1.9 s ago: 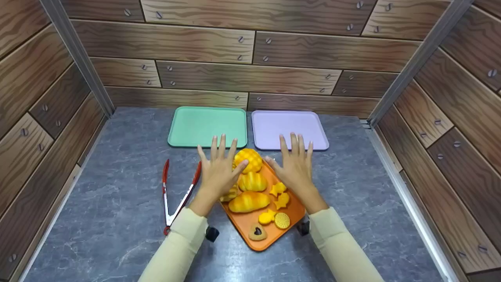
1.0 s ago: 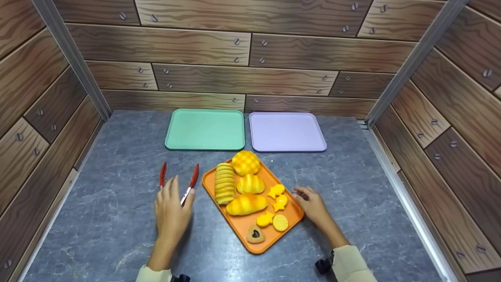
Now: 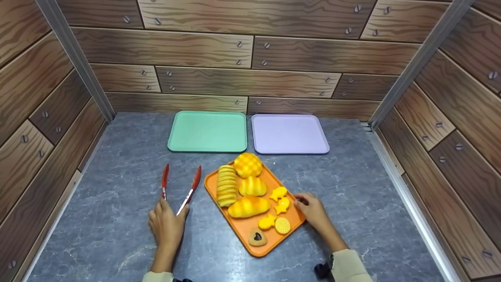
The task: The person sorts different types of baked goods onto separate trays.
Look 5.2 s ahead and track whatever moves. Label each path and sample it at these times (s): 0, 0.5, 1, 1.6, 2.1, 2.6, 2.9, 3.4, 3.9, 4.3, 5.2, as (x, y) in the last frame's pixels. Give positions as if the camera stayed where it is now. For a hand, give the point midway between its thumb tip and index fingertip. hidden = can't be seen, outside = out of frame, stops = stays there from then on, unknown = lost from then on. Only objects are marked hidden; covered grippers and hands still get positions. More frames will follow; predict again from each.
red-tipped metal tongs: (176, 198) (176, 197) (176, 197) (184, 197) (200, 202) (207, 204) (210, 204) (210, 203) (209, 202) (205, 198) (185, 172)
ridged oblong bread roll: (226, 186) (226, 186) (226, 186) (226, 186) (226, 186) (226, 186) (226, 186) (226, 185) (225, 184) (221, 180) (199, 154)
left hand: (185, 204) (184, 201) (183, 201) (189, 206) (204, 212) (211, 214) (214, 213) (215, 214) (213, 213) (209, 210) (192, 185)

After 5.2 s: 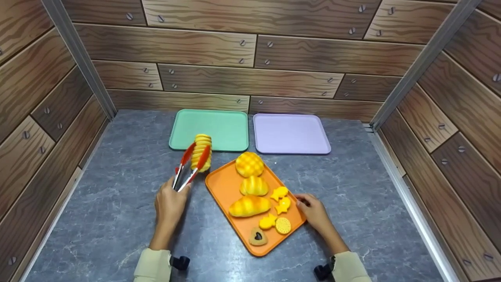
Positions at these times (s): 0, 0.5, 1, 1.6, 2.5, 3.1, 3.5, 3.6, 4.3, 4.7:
red-tipped metal tongs: (186, 171) (179, 158) (176, 147) (173, 143) (171, 143) (185, 154) (199, 166) (199, 168) (217, 177) (220, 175)
ridged oblong bread roll: (201, 153) (192, 142) (187, 132) (184, 131) stops
left hand: (193, 184) (187, 172) (184, 159) (180, 153) (177, 153) (191, 167) (201, 178) (202, 179) (217, 184) (222, 181)

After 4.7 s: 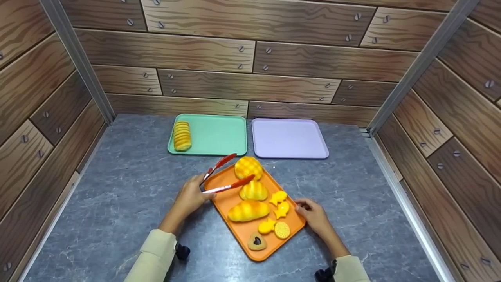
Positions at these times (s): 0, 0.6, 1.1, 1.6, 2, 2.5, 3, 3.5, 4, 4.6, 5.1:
red-tipped metal tongs: (219, 179) (224, 178) (225, 179) (224, 179) (219, 173) (209, 163) (196, 157) (190, 154) (197, 148) (200, 145) (200, 141)
round crosshatched bun: (248, 168) (248, 168) (248, 168) (248, 169) (243, 163) (228, 149) (212, 142) (204, 140) (209, 134) (210, 129) (212, 127)
left hand: (221, 186) (224, 184) (225, 184) (224, 185) (220, 180) (211, 173) (200, 167) (196, 165) (203, 158) (206, 152) (208, 150)

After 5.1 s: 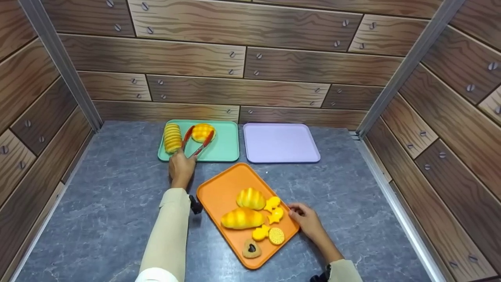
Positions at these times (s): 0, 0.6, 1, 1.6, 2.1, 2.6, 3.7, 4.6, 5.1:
red-tipped metal tongs: (192, 147) (193, 145) (194, 145) (208, 173) (219, 192) (225, 204) (226, 199) (219, 190) (210, 181)
short striped croissant: (250, 199) (250, 199) (250, 199) (250, 199) (250, 199) (250, 199) (250, 199) (242, 188) (231, 174)
left hand: (200, 156) (200, 150) (199, 155) (210, 183) (220, 201) (227, 209) (228, 202) (220, 195) (210, 189)

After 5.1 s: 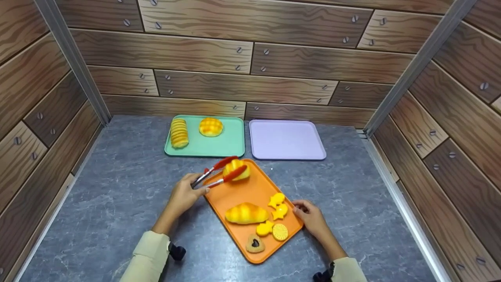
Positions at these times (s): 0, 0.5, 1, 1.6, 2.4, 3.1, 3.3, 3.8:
red-tipped metal tongs: (215, 176) (200, 162) (192, 154) (188, 154) (187, 154) (203, 176) (208, 185) (216, 207)
short striped croissant: (236, 170) (216, 151) (204, 143) (197, 143) stops
left hand: (215, 184) (203, 172) (198, 166) (194, 165) (193, 167) (205, 187) (210, 195) (214, 213)

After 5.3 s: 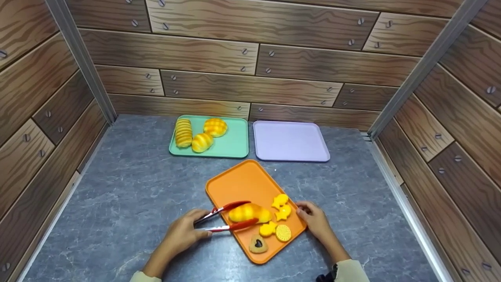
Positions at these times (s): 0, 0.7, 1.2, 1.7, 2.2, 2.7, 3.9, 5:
red-tipped metal tongs: (222, 220) (222, 213) (216, 191) (216, 175) (210, 163) (213, 157) (210, 154) (215, 167)
long tapered croissant: (250, 214) (249, 206) (241, 182) (239, 165) (228, 149) (225, 144) (222, 142) (222, 142)
left hand: (220, 223) (219, 217) (216, 197) (218, 183) (214, 172) (215, 166) (213, 163) (218, 177)

